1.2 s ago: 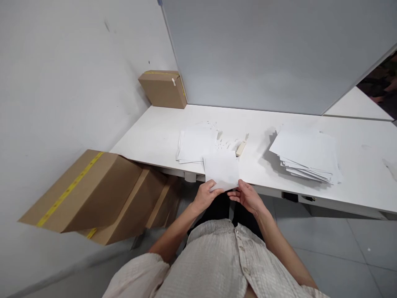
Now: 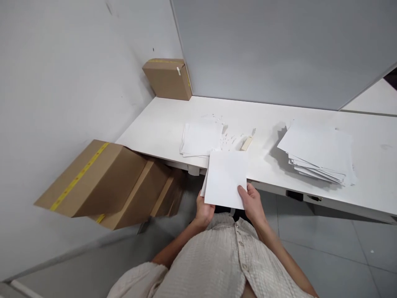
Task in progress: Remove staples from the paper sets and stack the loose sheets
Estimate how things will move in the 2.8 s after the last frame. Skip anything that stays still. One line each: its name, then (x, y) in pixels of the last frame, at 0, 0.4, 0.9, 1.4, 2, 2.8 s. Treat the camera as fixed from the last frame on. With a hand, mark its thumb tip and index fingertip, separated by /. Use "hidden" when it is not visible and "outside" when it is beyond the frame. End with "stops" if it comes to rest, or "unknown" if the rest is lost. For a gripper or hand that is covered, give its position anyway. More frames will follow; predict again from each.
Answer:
white paper sheets: (226, 178) (228, 179) (228, 176) (232, 183) (244, 157) (243, 152)
left hand: (214, 191)/(210, 185) (209, 187)/(213, 183) (218, 189)/(219, 190) (217, 178)/(218, 181) (222, 159)/(219, 166) (225, 147)/(221, 157)
right hand: (240, 185)/(238, 183) (240, 186)/(240, 189) (242, 185)/(242, 187) (243, 189)/(242, 190) (260, 169)/(257, 168) (258, 163)/(256, 164)

